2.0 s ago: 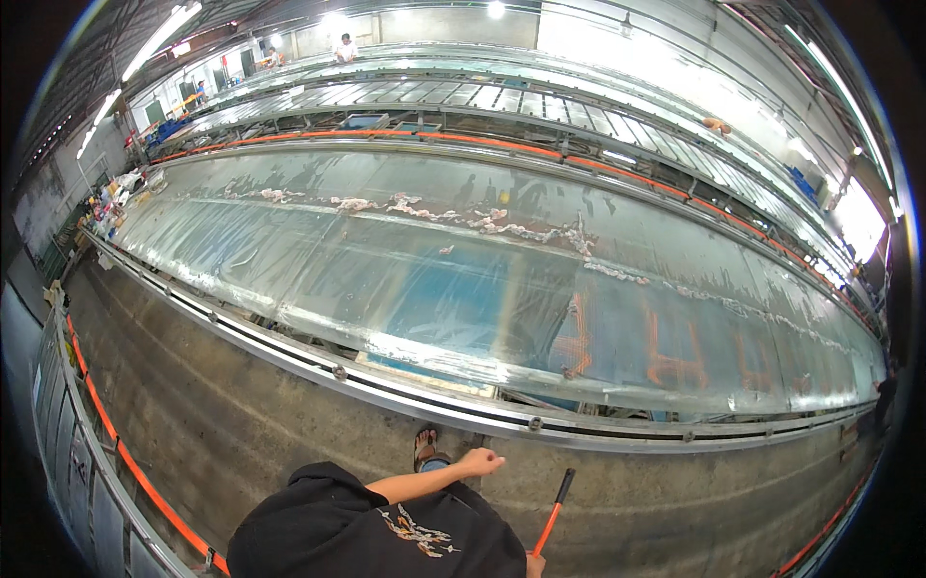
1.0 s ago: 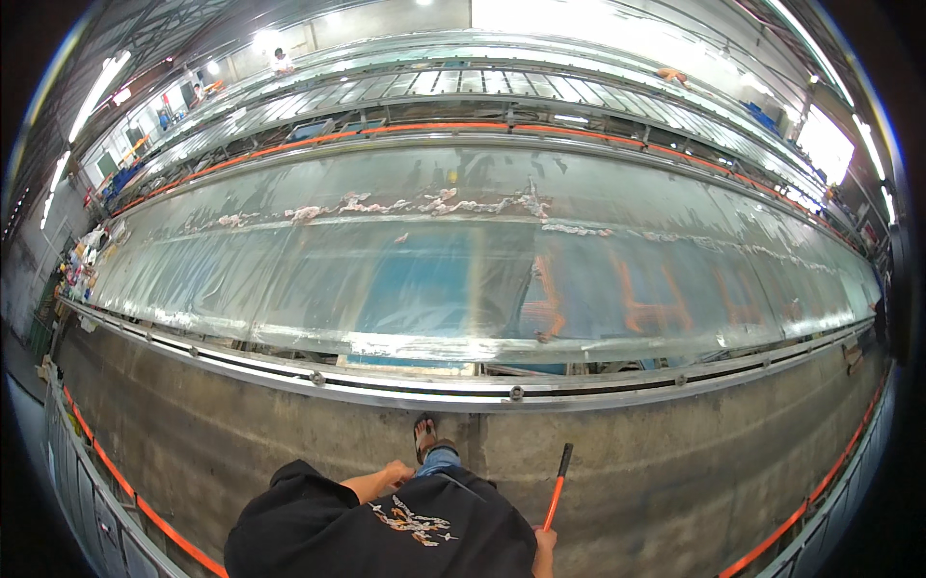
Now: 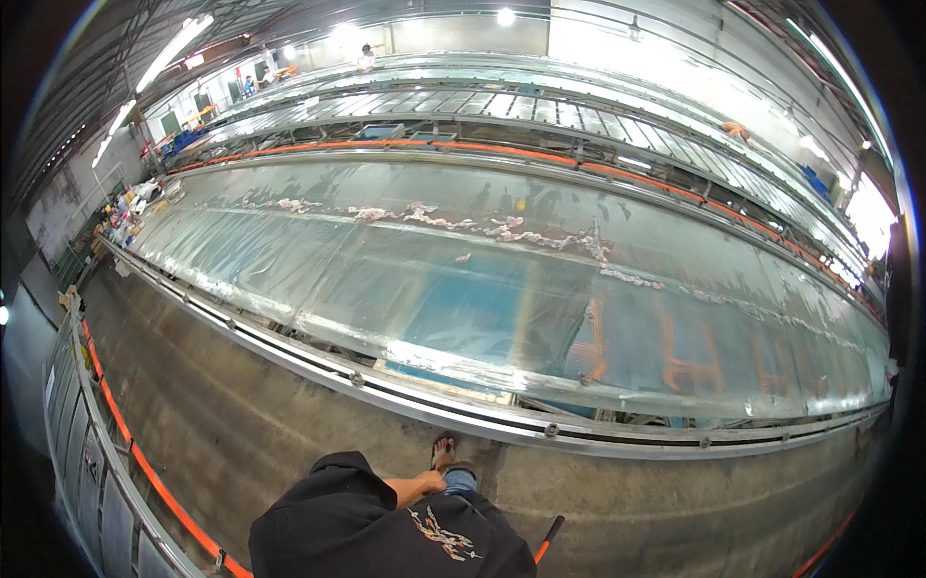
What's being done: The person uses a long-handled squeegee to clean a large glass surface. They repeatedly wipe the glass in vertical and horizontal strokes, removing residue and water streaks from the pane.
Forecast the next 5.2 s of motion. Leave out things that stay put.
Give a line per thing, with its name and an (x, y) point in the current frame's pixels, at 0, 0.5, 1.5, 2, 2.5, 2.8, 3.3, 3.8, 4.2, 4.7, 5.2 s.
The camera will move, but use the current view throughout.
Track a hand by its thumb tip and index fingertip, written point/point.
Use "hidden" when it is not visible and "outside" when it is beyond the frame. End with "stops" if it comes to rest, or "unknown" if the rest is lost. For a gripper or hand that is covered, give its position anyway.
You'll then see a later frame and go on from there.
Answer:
orange long-handled squeegee scraper: (541, 553) (550, 536) (542, 547) (543, 547) (527, 556) (531, 557) hidden hidden hidden hidden hidden
left hand: (442, 487)/(435, 487) (438, 490)/(430, 491) (452, 468)/(438, 479) stops
right hand: (527, 546)/(528, 551) (530, 547)/(530, 552) (519, 531)/(520, 537) (521, 531)/(523, 537) (518, 544)/(519, 551) (513, 567)/(511, 573) unknown

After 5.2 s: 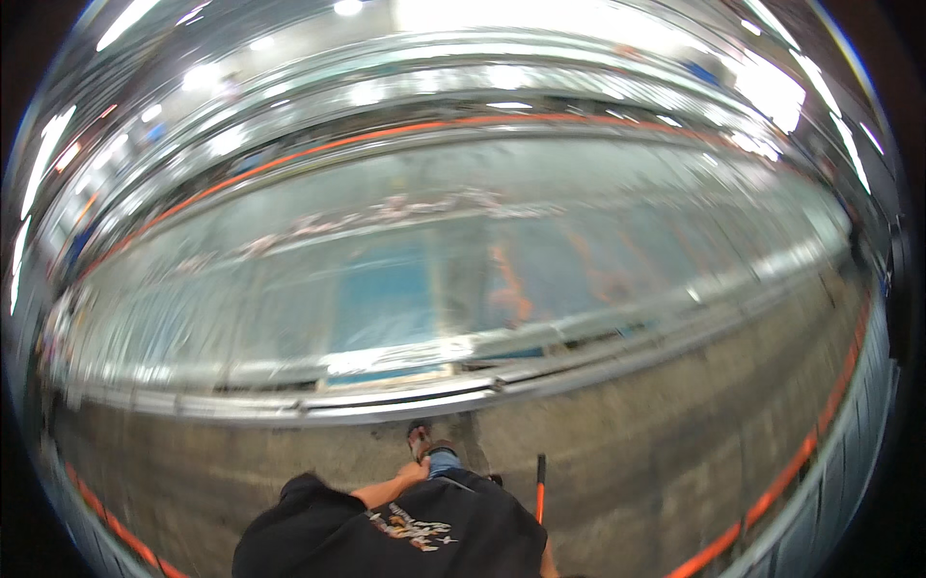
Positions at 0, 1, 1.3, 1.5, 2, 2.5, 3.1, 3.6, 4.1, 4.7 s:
orange long-handled squeegee scraper: hidden (532, 515) (543, 512) (548, 513) (532, 506) (471, 468) (422, 401) (418, 394) (440, 361) (455, 240)
left hand: (430, 456)/(416, 471) (428, 460)/(414, 460) (465, 411)/(468, 408) (492, 391)/(468, 358) (511, 480)/(524, 438) (414, 488)/(387, 489) (393, 445)/(369, 454) (369, 421)/(353, 424) (392, 369)/(388, 387) (428, 239)/(437, 239)

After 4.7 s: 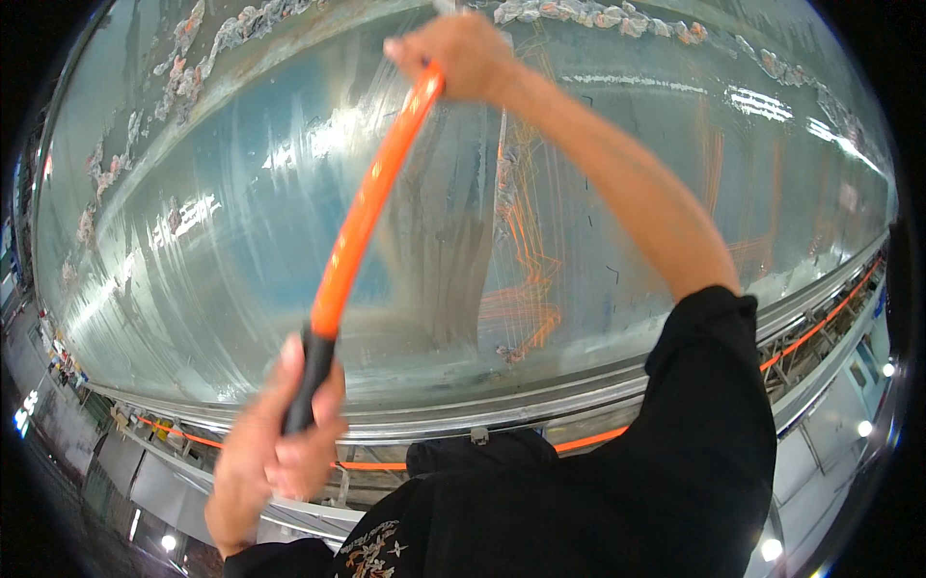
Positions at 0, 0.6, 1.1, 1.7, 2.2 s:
orange long-handled squeegee scraper: (369, 202) (400, 469) (376, 290) (384, 474) (380, 479)
left hand: (281, 338)/(315, 408) (359, 523)/(372, 542) (309, 423)/(330, 485) (350, 528)/(360, 552) (347, 532)/(355, 557)
right hand: (393, 60)/(426, 64) (398, 413)/(423, 412) (387, 156)/(422, 159) (385, 415)/(409, 410) (381, 414)/(404, 415)

